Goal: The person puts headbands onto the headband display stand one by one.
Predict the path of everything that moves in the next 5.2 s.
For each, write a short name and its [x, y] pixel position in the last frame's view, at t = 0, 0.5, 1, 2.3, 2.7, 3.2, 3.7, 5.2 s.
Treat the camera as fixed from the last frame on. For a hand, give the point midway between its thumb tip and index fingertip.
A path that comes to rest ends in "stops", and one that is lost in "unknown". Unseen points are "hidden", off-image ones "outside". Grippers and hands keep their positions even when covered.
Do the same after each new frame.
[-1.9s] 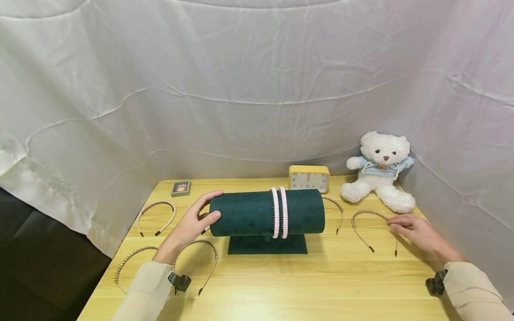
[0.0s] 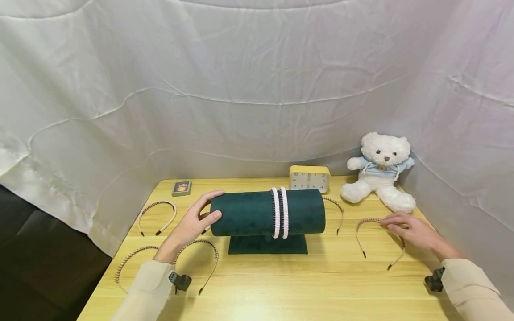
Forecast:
pink spiral headband: [381, 221] [388, 225] [390, 229] [394, 212] [383, 203] [362, 196] [340, 195] [321, 202]
right hand: [385, 224] [393, 223] [397, 228] [395, 213] [383, 202] [359, 196] [340, 195] [321, 200]

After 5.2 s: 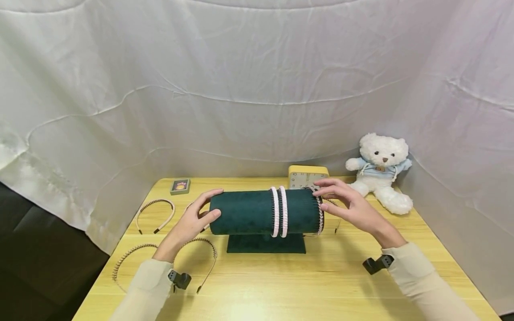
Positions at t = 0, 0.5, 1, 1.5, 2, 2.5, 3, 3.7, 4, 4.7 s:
pink spiral headband: [320, 202] [313, 204] [302, 205] [295, 205] stops
right hand: [320, 200] [313, 202] [301, 202] [295, 201] [294, 200] [310, 196] [340, 196] [347, 208] [342, 212] [344, 216]

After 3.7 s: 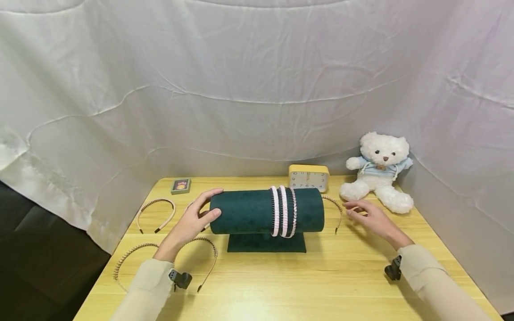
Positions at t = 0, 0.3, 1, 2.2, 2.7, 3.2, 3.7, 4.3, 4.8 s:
pink spiral headband: [328, 198] [328, 198] [328, 200] [346, 210] [351, 213] [355, 215] [361, 216] [359, 216] [369, 216]
right hand: [347, 208] [342, 211] [344, 215] [363, 219] [361, 221] [360, 219] [365, 215] [359, 219] [369, 218]

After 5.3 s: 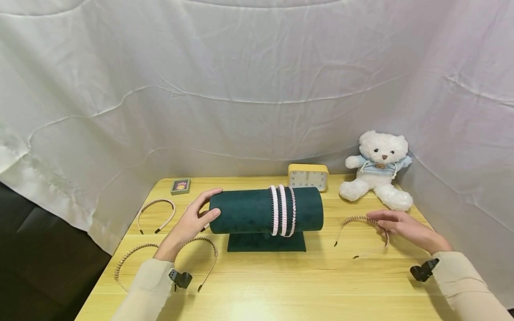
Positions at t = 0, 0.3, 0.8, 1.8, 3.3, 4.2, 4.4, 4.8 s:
pink spiral headband: [373, 221] [372, 222] [372, 225] [372, 223] [337, 195] [322, 199] [319, 201] [318, 203]
right hand: [374, 219] [374, 223] [374, 225] [372, 223] [339, 193] [322, 195] stops

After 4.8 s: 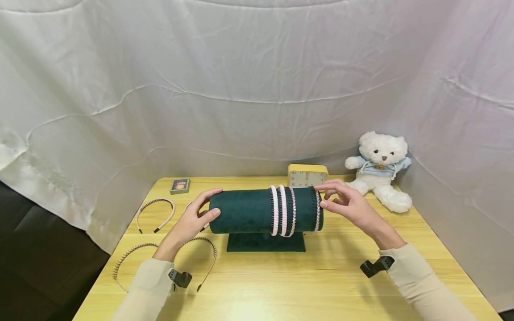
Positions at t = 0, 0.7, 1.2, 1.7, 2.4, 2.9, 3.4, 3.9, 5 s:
pink spiral headband: [318, 203] [314, 204] [305, 204] stops
left hand: [222, 199] [222, 199] [222, 199] [222, 199] [222, 199] [222, 199] [218, 197] [204, 203] [194, 242]
right hand: [320, 196] [313, 200] [304, 200] [301, 200] [309, 194] stops

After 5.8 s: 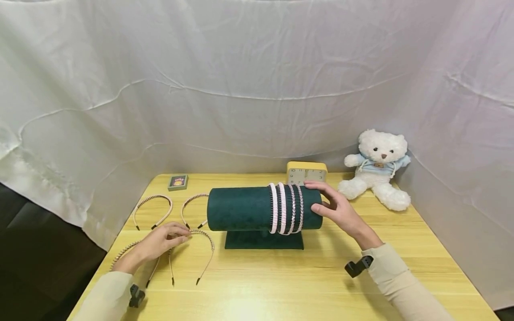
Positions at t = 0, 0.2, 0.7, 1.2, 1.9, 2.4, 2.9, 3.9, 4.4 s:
pink spiral headband: [192, 232] [190, 229] [189, 230] [187, 230] [182, 232] [180, 233] [176, 235] [174, 227] [174, 220]
left hand: [191, 236] [189, 233] [188, 233] [186, 234] [186, 235] [185, 233] [182, 232] [179, 224] [178, 216]

